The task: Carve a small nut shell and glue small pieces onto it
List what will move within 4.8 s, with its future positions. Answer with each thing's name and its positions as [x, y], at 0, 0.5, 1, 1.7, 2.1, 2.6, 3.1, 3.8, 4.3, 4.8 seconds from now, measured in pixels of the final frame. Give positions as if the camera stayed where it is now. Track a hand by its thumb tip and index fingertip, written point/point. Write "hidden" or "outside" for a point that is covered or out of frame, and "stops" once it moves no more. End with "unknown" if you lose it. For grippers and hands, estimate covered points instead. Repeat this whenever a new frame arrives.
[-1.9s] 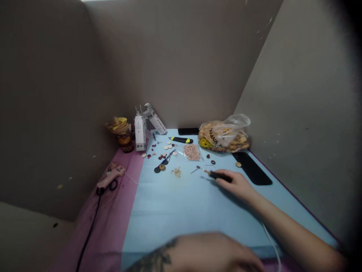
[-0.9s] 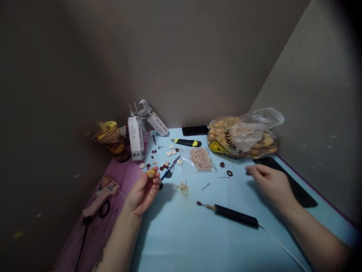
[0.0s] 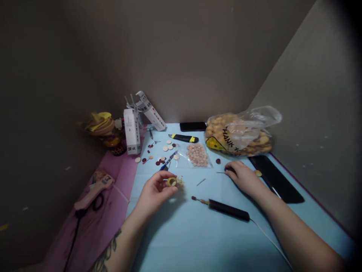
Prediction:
small tan nut shell: [171, 182] [174, 188] [175, 195] [171, 196] [173, 206] [177, 191] [178, 193] [173, 193] [177, 194] [183, 195]
small dark brown ring piece: [227, 171] [214, 177] [179, 193] [177, 196] [178, 208] [180, 201] [182, 195] hidden hidden hidden
left hand: [178, 188]/[174, 177] [178, 195]/[179, 180] [178, 202]/[183, 187] [178, 202]/[181, 193] [182, 222]/[182, 205] [180, 196]/[179, 186] [180, 200]/[180, 185] [181, 198]/[183, 181] [101, 209]/[108, 207] [94, 216]/[101, 209]
right hand: [227, 170]/[224, 170] [215, 177]/[215, 178] [177, 195]/[182, 194] [179, 197]/[180, 193] [182, 207]/[171, 200] [181, 193]/[177, 187] [183, 196]/[178, 189] [180, 198]/[171, 190] [177, 209]/[172, 193] [178, 211]/[172, 195]

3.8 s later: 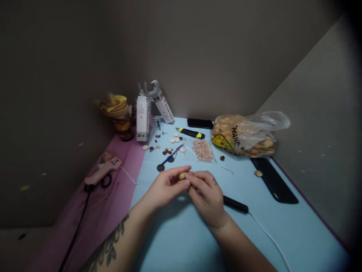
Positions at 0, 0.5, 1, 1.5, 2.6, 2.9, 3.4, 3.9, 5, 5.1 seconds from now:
small tan nut shell: [183, 177] [188, 178] [193, 178] [199, 179] [194, 174] [193, 177] [193, 178] [193, 179] stops
small dark brown ring piece: hidden hidden hidden hidden [194, 174] [198, 178] [197, 179] [198, 180] stops
left hand: [192, 181]/[192, 168] [111, 185]/[117, 184] [105, 190]/[110, 186] [202, 174]/[202, 174] [194, 174]/[192, 168] [198, 182]/[192, 173] [198, 185]/[190, 175] [199, 187]/[191, 178] stops
right hand: [189, 182]/[183, 173] [186, 191]/[183, 176] [186, 193]/[183, 178] [196, 184]/[196, 167] [192, 180]/[192, 168] [196, 181]/[195, 172] [196, 182]/[196, 173] [197, 182]/[196, 177] stops

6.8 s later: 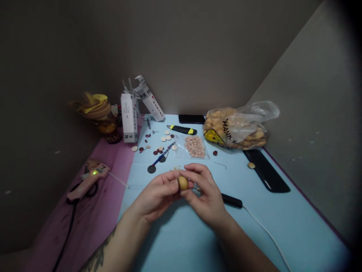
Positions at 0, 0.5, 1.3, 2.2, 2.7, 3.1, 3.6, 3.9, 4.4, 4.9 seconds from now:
small tan nut shell: [183, 183] [183, 186] [181, 180] [181, 178] [182, 178] [181, 178] [181, 176] [181, 175] [183, 175] [185, 178]
small dark brown ring piece: [179, 184] [179, 188] hidden [184, 179] [183, 180] [183, 180] [183, 179] [181, 178] [185, 178] hidden
left hand: [182, 182]/[191, 179] [183, 187]/[192, 182] [183, 185]/[185, 175] [186, 178]/[188, 173] [182, 179]/[187, 171] [182, 179]/[186, 170] [182, 177]/[187, 170] [181, 174]/[188, 171] [184, 178]/[189, 174] [183, 183]/[189, 168]
right hand: [183, 188]/[180, 173] [182, 193]/[177, 177] [188, 183]/[184, 175] [185, 183]/[183, 177] [184, 185]/[182, 180] [184, 184]/[181, 179] [185, 184]/[182, 176] [183, 183]/[179, 170] [183, 177]/[180, 169] [187, 173]/[184, 173]

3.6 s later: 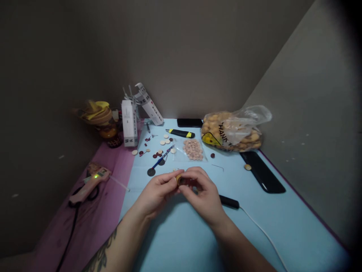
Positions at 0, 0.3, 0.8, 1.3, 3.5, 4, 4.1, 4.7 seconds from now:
small tan nut shell: [179, 178] [180, 177] [181, 177] [184, 180] [148, 157] [164, 166] [174, 172] [185, 181]
left hand: [180, 179]/[185, 173] [179, 176]/[186, 174] [182, 180]/[187, 176] [181, 185]/[187, 170] [146, 158]/[148, 152] [167, 165]/[166, 159] [176, 171]/[175, 166] [185, 178]/[189, 173]
right hand: [183, 186]/[180, 178] [182, 185]/[178, 173] [182, 179]/[179, 172] [185, 175]/[182, 175] [264, 172]/[268, 162] [259, 172]/[254, 157] [234, 174]/[228, 160] [187, 187]/[180, 178]

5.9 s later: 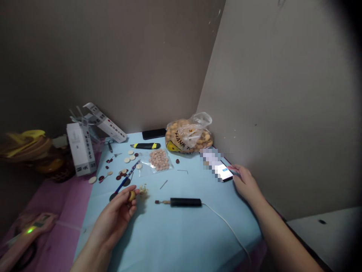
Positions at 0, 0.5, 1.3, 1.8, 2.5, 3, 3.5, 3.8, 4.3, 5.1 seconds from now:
small tan nut shell: [132, 196] [131, 195] [131, 193] [131, 193] [131, 193] [135, 195] [139, 197] stops
small dark brown ring piece: hidden [129, 198] [129, 195] [130, 195] [129, 195] [134, 197] [140, 199] [142, 198] [143, 197] [145, 196]
left hand: [131, 194]/[135, 186] [133, 197]/[134, 185] [134, 196]/[133, 185] [134, 195]/[134, 185] [133, 195]/[133, 186] [138, 194]/[138, 187] [141, 197]/[144, 188] [140, 196]/[144, 188] [140, 198]/[144, 189] [144, 200]/[142, 190]
right hand: [234, 176]/[230, 167] [230, 170]/[226, 159] [221, 163]/[214, 153] [223, 166]/[215, 156] [227, 169]/[221, 161] [190, 186]/[182, 176] [145, 201]/[134, 192] [145, 202]/[136, 194] [144, 204]/[136, 192] [147, 199]/[138, 192]

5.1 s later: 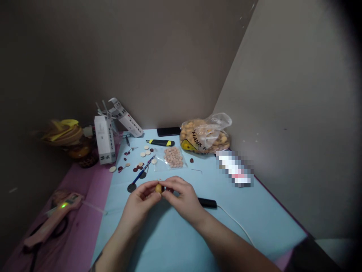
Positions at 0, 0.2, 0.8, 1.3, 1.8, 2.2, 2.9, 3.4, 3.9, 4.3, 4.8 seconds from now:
small tan nut shell: [159, 188] [159, 188] [160, 188] [159, 189] [159, 188] [158, 190] [159, 191] [159, 192] [158, 193] [159, 196] [160, 203]
left hand: [162, 192]/[159, 183] [162, 191]/[160, 181] [162, 192]/[160, 183] [160, 190]/[158, 184] [161, 190]/[158, 185] [162, 192]/[158, 185] [161, 197]/[158, 186] [162, 198]/[157, 188] [165, 195]/[161, 185] [158, 196]/[159, 182] [160, 204]/[164, 186]
right hand: [164, 192]/[157, 184] [165, 191]/[160, 184] [165, 191]/[160, 185] [165, 191]/[158, 186] [166, 191]/[160, 184] [165, 193]/[159, 186] [166, 193]/[162, 188] [165, 193]/[161, 191] [166, 197]/[157, 193] [165, 202]/[162, 190] [166, 204]/[158, 191]

